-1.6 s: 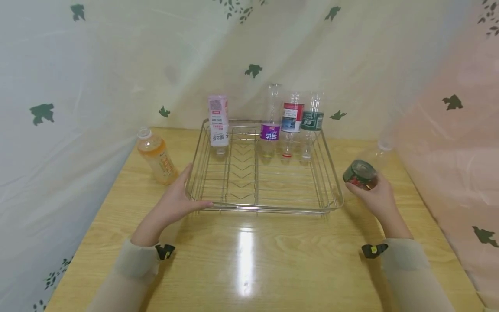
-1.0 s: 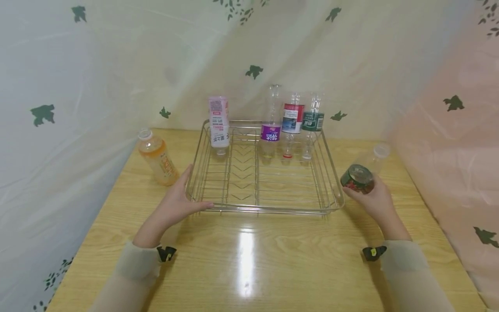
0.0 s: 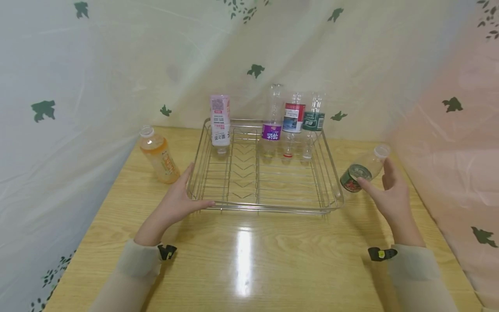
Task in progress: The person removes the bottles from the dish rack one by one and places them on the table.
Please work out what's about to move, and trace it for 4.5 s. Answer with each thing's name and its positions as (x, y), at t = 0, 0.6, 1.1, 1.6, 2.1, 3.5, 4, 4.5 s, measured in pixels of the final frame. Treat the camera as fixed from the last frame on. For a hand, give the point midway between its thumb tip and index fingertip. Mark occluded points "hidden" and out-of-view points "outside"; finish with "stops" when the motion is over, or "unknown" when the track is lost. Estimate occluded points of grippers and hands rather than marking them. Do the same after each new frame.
right hand: (376, 168) (385, 161) (383, 157) (380, 150) (364, 149) (324, 145) (314, 141) (302, 139)

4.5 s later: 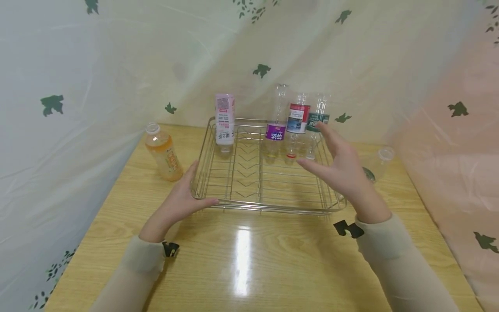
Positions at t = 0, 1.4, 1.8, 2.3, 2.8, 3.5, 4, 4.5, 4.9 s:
right hand: (307, 140) (278, 132) (268, 131) (258, 129) (252, 128) (243, 130) (237, 130) (233, 129) (230, 129)

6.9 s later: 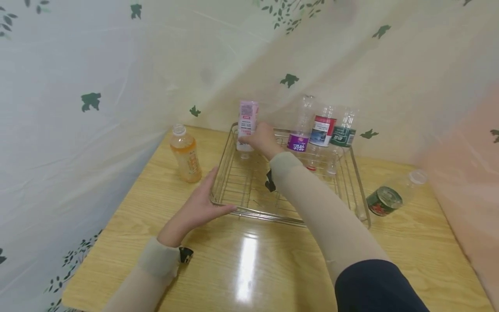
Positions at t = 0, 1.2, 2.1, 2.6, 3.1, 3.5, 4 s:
pink-labelled peach tea bottle: (247, 128) (247, 125) (249, 121) (255, 121) (260, 122) (265, 127) (272, 134)
right hand: (244, 136) (245, 132) (247, 129) (253, 130) (258, 133) (263, 137) (270, 145)

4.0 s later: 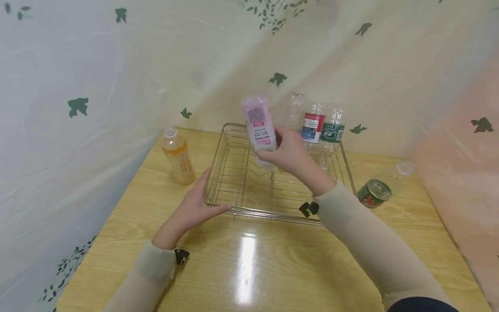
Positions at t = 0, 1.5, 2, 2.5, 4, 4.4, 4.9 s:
pink-labelled peach tea bottle: (261, 133) (276, 156) (276, 164) (275, 173) (276, 194) (275, 201) (271, 206)
right hand: (260, 143) (281, 170) (282, 173) (284, 182) (287, 200) (286, 204) (282, 209)

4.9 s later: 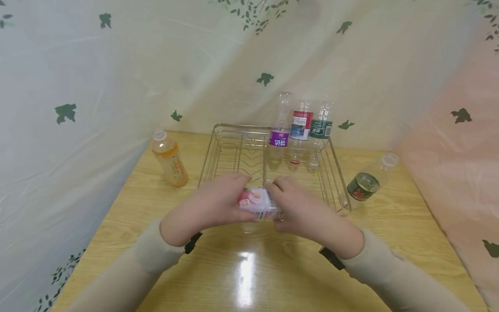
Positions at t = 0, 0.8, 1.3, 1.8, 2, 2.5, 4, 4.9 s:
pink-labelled peach tea bottle: (261, 203) (259, 204) (258, 202) (254, 197) (248, 192) (236, 187) (198, 179) (177, 182)
left hand: (255, 203) (250, 212) (245, 210) (238, 207) (234, 202) (223, 197) (193, 190) (177, 194)
right hand: (272, 205) (269, 208) (267, 200) (282, 191) (288, 188) (303, 189) (336, 194) (339, 195)

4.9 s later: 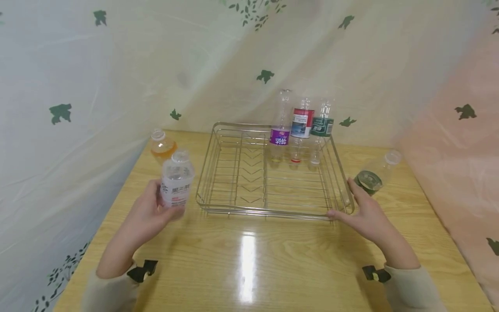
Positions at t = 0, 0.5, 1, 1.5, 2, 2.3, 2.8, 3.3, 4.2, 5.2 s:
pink-labelled peach tea bottle: (176, 183) (168, 184) stops
left hand: (176, 195) (173, 192) (171, 189) (171, 188) (174, 189) (167, 184) (157, 175) (152, 167) (158, 156) (187, 148)

